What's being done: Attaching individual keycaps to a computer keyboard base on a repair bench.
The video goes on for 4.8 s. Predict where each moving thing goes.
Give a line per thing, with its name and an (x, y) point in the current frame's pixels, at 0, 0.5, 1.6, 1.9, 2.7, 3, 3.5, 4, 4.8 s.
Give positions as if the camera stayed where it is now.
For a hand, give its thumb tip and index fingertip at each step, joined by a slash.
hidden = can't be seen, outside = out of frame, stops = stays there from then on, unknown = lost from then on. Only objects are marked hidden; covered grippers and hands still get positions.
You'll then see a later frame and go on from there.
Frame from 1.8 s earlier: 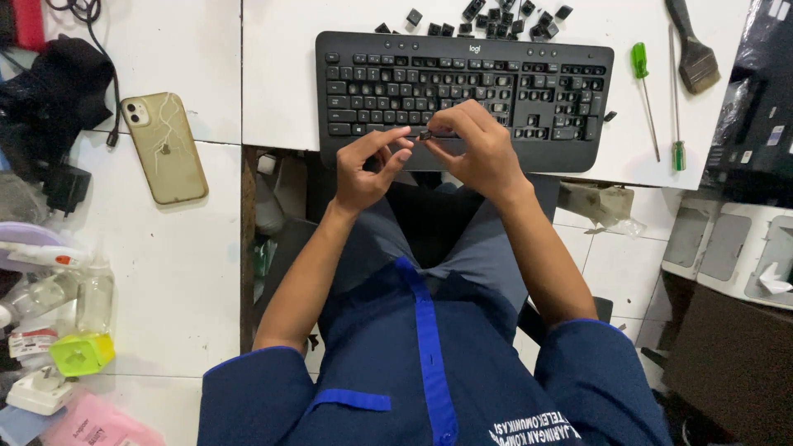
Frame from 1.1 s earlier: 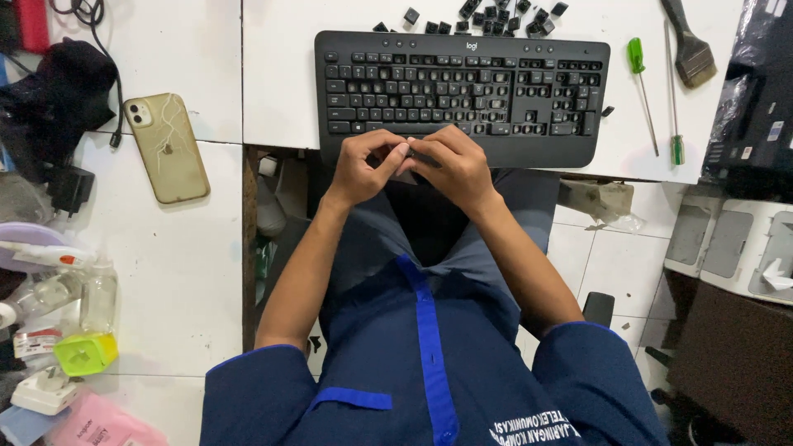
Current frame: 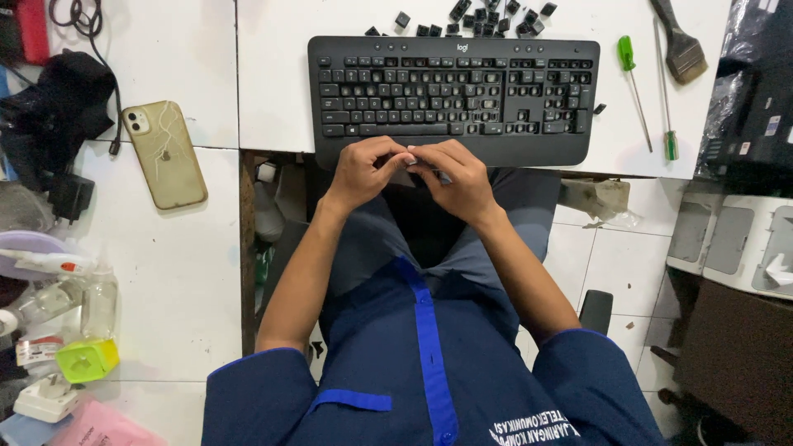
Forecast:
small black keycap: (410, 157) (413, 162) (532, 64) (528, 62) hidden hidden hidden hidden hidden
right hand: (412, 162)/(409, 150) (417, 165)/(410, 158) (533, 70)/(528, 59) (527, 66)/(522, 54) (535, 66)/(525, 66) (541, 69)/(534, 75) (528, 97)/(526, 57) (521, 52)/(528, 37) outside

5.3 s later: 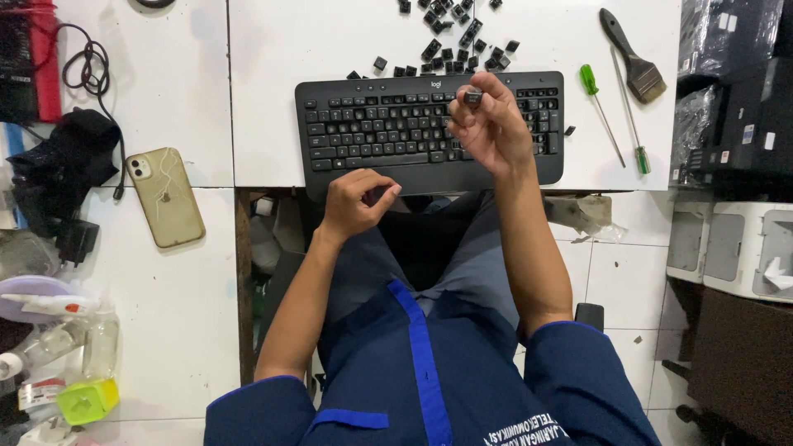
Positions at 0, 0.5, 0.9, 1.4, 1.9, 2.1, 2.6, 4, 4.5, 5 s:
small black keycap: (472, 98) (392, 168) (387, 169) (388, 167) (426, 145) (489, 96) (487, 95) hidden hidden hidden
left hand: (398, 188)/(394, 189) (393, 175)/(391, 159) (386, 168)/(386, 161) (386, 173)/(383, 153) (390, 175)/(385, 150) (391, 178)/(386, 155) (392, 180)/(388, 158) (393, 181)/(389, 159) (393, 182)/(389, 161) (390, 178)/(392, 168)
right hand: (485, 102)/(474, 79) (397, 169)/(395, 156) (391, 172)/(387, 161) (393, 177)/(386, 168) (436, 149)/(425, 141) (492, 101)/(486, 88) (498, 99)/(485, 91) (487, 123)/(488, 86) (482, 126)/(488, 87) (463, 32)/(451, 21)

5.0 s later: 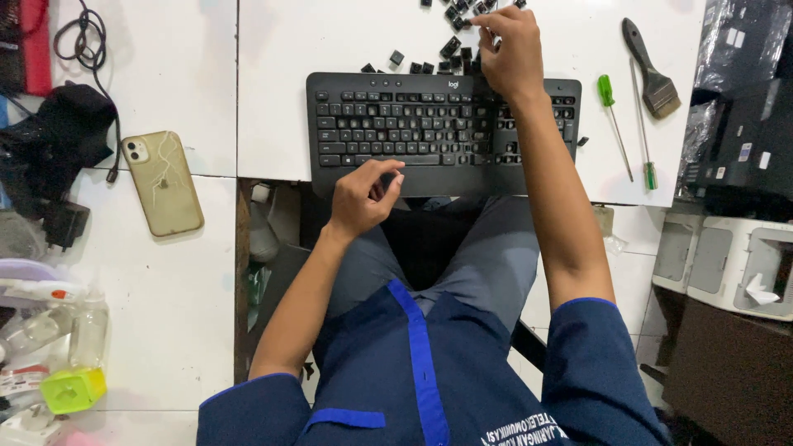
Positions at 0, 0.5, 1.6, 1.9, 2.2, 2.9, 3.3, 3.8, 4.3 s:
small black keycap: hidden (472, 32) (414, 178) (407, 178) (411, 181) (409, 180) (424, 179) (541, 114) (540, 113)
right hand: (483, 30)/(472, 17) (469, 32)/(475, 29) (408, 188)/(413, 164) (398, 186)/(407, 168) (406, 186)/(414, 171) (411, 186)/(411, 171) (425, 184)/(421, 171) (545, 120)/(540, 106) (548, 119)/(539, 106)

